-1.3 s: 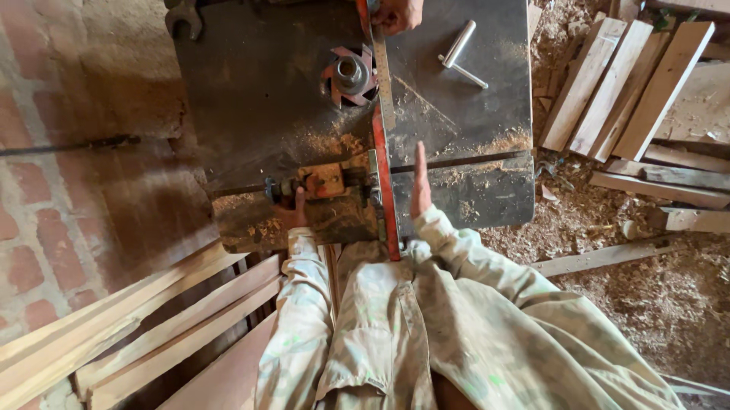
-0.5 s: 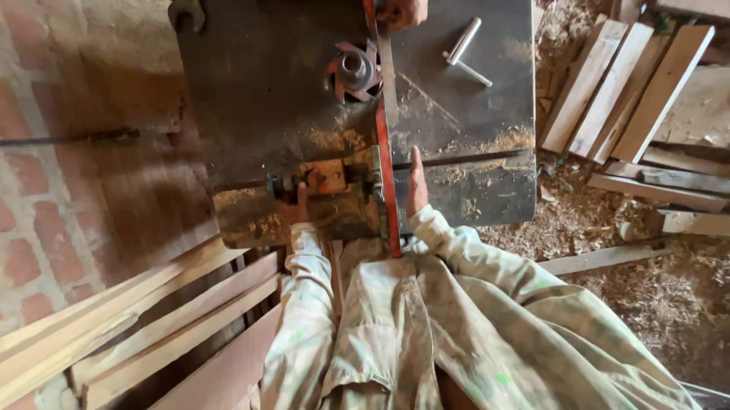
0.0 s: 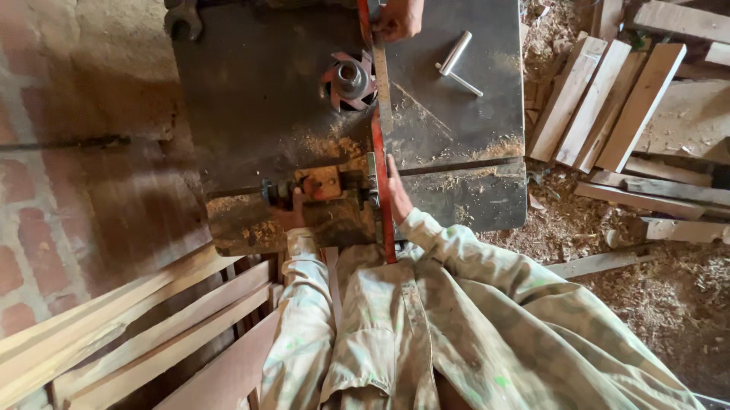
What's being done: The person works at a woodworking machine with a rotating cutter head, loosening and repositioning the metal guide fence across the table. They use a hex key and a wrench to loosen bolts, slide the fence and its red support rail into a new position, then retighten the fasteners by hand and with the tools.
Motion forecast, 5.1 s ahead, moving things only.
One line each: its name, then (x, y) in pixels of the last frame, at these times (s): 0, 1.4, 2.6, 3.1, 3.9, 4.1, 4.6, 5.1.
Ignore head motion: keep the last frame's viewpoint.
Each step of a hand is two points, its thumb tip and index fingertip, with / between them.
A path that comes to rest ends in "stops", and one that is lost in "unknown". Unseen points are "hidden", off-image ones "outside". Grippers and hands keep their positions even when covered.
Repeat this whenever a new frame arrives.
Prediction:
silver T-handle socket wrench: (449, 65) (434, 159) (376, 248) (305, 180) (330, 161) (335, 171) (324, 158) (312, 163)
left hand: (296, 184)/(270, 186) (283, 188)/(260, 192) (364, 243)/(362, 230) (310, 184)/(309, 189) (334, 168)/(331, 169) (325, 166)/(337, 171) (323, 158)/(329, 175) (310, 159)/(323, 170)
right hand: (392, 172)/(394, 147) (440, 174)/(452, 156) (383, 250)/(374, 236) (409, 189)/(407, 180) (403, 190)/(401, 183) (398, 193)/(397, 185) (442, 156)/(437, 147) (425, 162)/(416, 147)

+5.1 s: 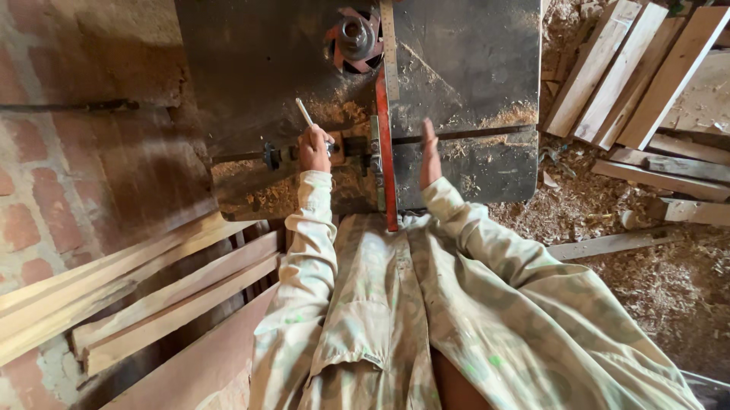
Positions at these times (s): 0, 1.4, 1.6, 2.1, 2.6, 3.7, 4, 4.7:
silver T-handle socket wrench: (315, 128) (335, 126) (333, 126) (331, 127) (318, 137) (323, 157) (342, 162) (334, 145)
red metal guide fence: (384, 154) (384, 154) (383, 151) (385, 152) (376, 180) stops
left hand: (313, 123)/(326, 136) (329, 136)/(338, 143) (332, 137)/(337, 143) (328, 135)/(337, 142) (321, 133)/(336, 140) (341, 143)/(329, 135) (346, 149)/(332, 136) (340, 147)/(326, 128)
right hand: (433, 128)/(425, 114) (438, 129)/(442, 108) (396, 158)/(394, 129) (416, 136)/(413, 109) (377, 141)/(372, 124) (336, 153)/(326, 144) (345, 153)/(337, 155) (338, 169)/(327, 141)

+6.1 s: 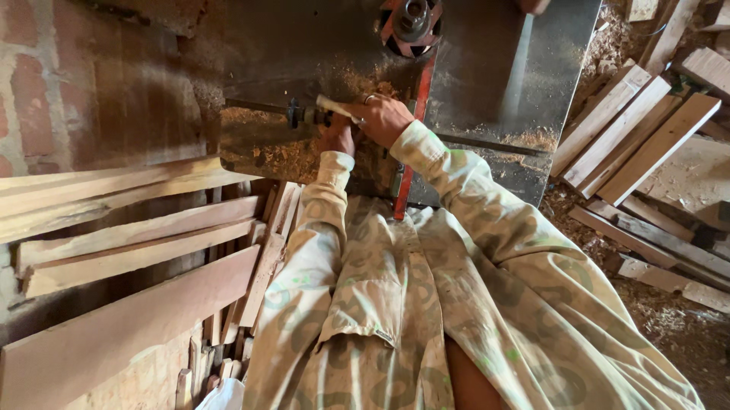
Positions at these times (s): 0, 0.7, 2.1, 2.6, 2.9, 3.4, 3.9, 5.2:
silver T-handle socket wrench: (344, 113) (361, 124) (354, 135) (357, 128) (347, 101) (361, 116) (356, 121) (342, 110)
left hand: (348, 119)/(346, 103) (356, 117)/(357, 104) (358, 128)/(360, 117) (359, 122)/(362, 110) (354, 117)/(359, 104) (365, 128)/(360, 111) (349, 113)/(353, 108) (366, 130)/(365, 113)
right hand: (358, 120)/(346, 106) (362, 123)/(365, 98) (356, 125)/(345, 119) (364, 126)/(358, 113) (349, 115)/(370, 112) (355, 131)/(352, 95) (375, 135)/(362, 107) (331, 148)/(323, 116)

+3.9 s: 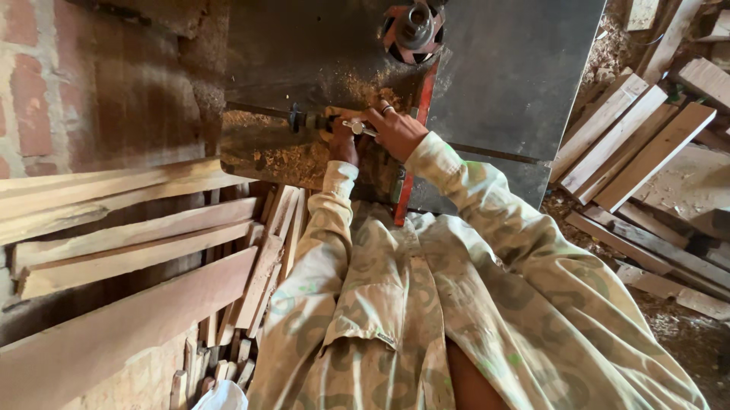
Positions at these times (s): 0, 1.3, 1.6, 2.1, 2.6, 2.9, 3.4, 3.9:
silver T-handle socket wrench: (358, 126) (345, 116) (360, 127) (359, 124) (356, 91) (361, 123) stops
left hand: (350, 119)/(354, 114) (367, 135)/(367, 118) (368, 126)/(367, 109) (367, 131)/(364, 112) (367, 126)/(362, 106) (366, 124)/(360, 104) (361, 126)/(353, 107) (284, 108)/(281, 105)
right hand: (376, 141)/(364, 113) (333, 154)/(325, 122) (351, 135)/(340, 102) (369, 165)/(363, 133) (351, 135)/(358, 106) (374, 171)/(377, 146) (374, 146)/(381, 129) (396, 137)/(398, 139)

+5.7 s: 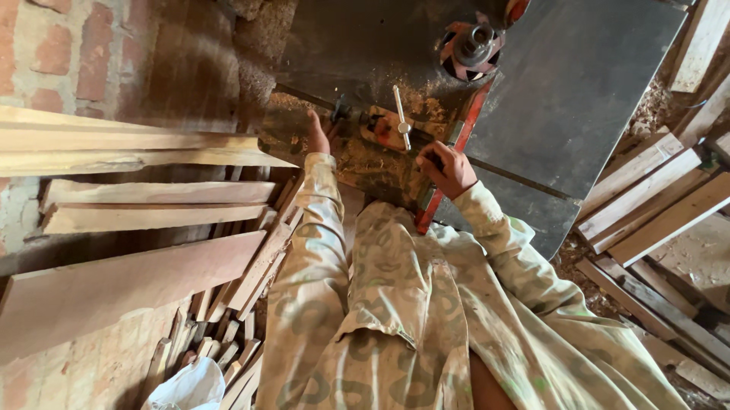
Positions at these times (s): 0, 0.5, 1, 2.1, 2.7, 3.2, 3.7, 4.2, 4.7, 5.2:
left hand: (302, 103)/(314, 103) (308, 96)/(310, 97) (296, 109)/(307, 107) (349, 99)/(333, 90) (335, 115)/(324, 113) (311, 86)/(320, 93) (314, 94)/(321, 95) (304, 90)/(314, 82) (313, 94)/(320, 83) (308, 89)/(328, 77)

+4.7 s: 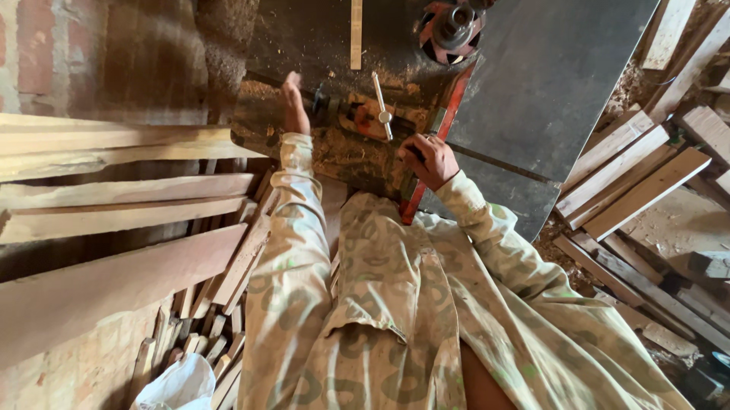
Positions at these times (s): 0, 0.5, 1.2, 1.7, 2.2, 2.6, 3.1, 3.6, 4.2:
left hand: (286, 79)/(293, 67) (281, 74)/(301, 61) (272, 71)/(293, 73) (315, 67)/(302, 63) (327, 83)/(326, 85) (289, 117)/(300, 134) (310, 145)/(316, 156) (399, 152)/(373, 112) (334, 116)/(326, 110)
right hand: (402, 153)/(407, 148) (403, 153)/(406, 149) (404, 154)/(406, 150) (402, 152)/(406, 148) (403, 143)/(405, 136) (382, 97)/(369, 83) (398, 116)/(397, 94) (388, 133)/(385, 106) (396, 137)/(392, 137)

